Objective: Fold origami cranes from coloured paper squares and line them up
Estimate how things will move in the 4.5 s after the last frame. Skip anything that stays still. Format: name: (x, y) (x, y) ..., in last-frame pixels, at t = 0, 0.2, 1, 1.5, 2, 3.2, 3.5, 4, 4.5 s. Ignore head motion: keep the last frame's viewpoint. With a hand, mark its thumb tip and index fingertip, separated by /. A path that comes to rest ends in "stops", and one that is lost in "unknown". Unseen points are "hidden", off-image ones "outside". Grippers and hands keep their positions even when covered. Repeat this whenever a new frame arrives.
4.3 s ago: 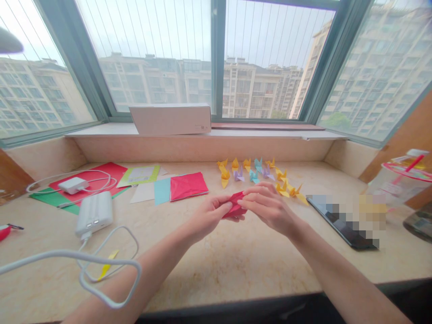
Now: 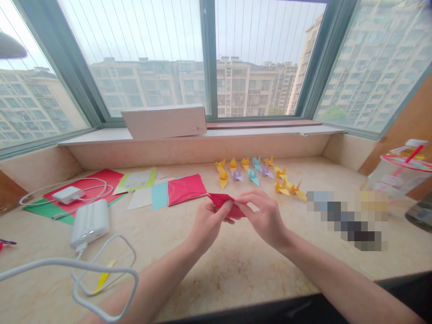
left hand: (234, 201)/(238, 208) (231, 198)/(235, 206) (231, 198)/(231, 203) (230, 197)/(233, 204) (225, 194)/(229, 196) (240, 206)/(240, 200) (240, 205)/(240, 202) (239, 206)/(237, 205) (237, 204)/(237, 206)
right hand: (238, 203)/(235, 203) (239, 206)/(230, 202) (235, 202)/(232, 199) (235, 202)/(233, 198) (232, 216)/(225, 209) (238, 199)/(233, 197) (239, 200)/(234, 195) (239, 204)/(234, 202) (236, 208)/(230, 202)

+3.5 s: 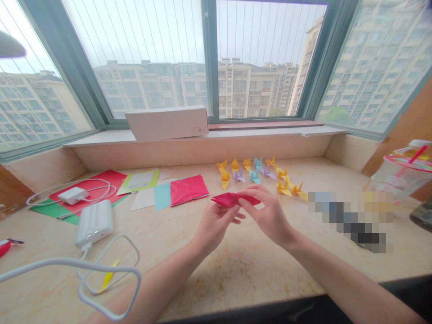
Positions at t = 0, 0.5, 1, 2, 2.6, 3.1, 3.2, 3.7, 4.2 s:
red origami paper crane: (232, 200) (232, 201) (228, 200) (234, 208) (233, 206) (231, 202) (231, 203) (237, 203) (236, 206)
left hand: (242, 206)/(243, 202) (241, 206)/(239, 206) (239, 205)/(239, 206) (233, 198)/(235, 207) (226, 194)/(230, 199) (223, 191)/(229, 195) (224, 192)/(228, 193) (231, 198)/(232, 200) (230, 200)/(232, 206)
right hand: (242, 200)/(237, 195) (241, 204)/(236, 203) (239, 209)/(233, 203) (237, 204)/(232, 199) (238, 203)/(231, 199) (240, 201)/(234, 194) (240, 200)/(234, 195) (246, 197)/(238, 194) (245, 200)/(240, 202)

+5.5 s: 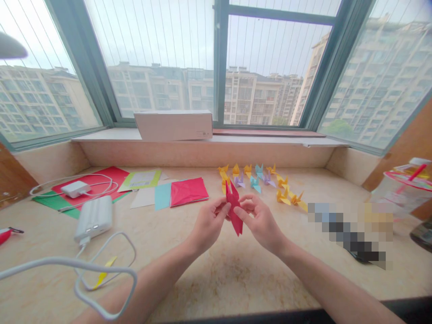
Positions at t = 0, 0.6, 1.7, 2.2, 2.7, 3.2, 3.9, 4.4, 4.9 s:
left hand: (234, 205)/(238, 204) (231, 202)/(232, 203) (237, 206)/(231, 193) (235, 203)/(228, 198) (232, 202)/(228, 192) (230, 204)/(236, 200) (237, 207)/(236, 212) (236, 207)/(233, 199) (236, 205)/(237, 204)
right hand: (235, 208)/(239, 205) (234, 211)/(235, 200) (241, 203)/(244, 196) (241, 204)/(241, 198) (243, 207)/(235, 201) (242, 209)/(236, 207) (242, 206)/(241, 210) (241, 206)/(244, 200) (238, 206)/(235, 197)

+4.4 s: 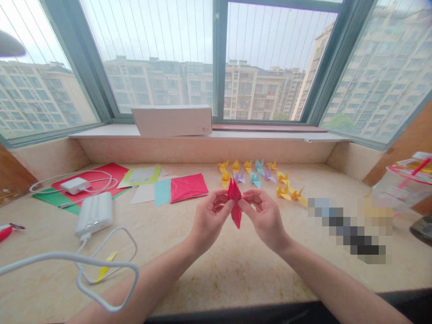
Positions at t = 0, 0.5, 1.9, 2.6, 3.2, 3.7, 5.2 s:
right hand: (240, 202)/(244, 196) (238, 201)/(235, 193) (244, 205)/(238, 208) (240, 201)/(237, 200) (241, 200)/(235, 196) (240, 205)/(238, 199) (244, 199)/(240, 199)

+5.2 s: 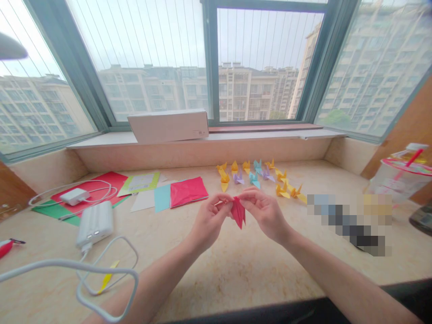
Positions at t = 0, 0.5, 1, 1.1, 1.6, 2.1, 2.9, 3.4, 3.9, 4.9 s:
red origami paper crane: (238, 211) (235, 194) (235, 197) (237, 198) (237, 201) (235, 199) stops
right hand: (243, 201)/(239, 200) (241, 202)/(233, 195) (241, 202)/(239, 195) (242, 200)/(241, 196) (241, 205)/(237, 202) (241, 201)/(239, 199) (241, 201)/(239, 199) (242, 200)/(241, 198) (239, 203)/(236, 191) (240, 203)/(241, 192)

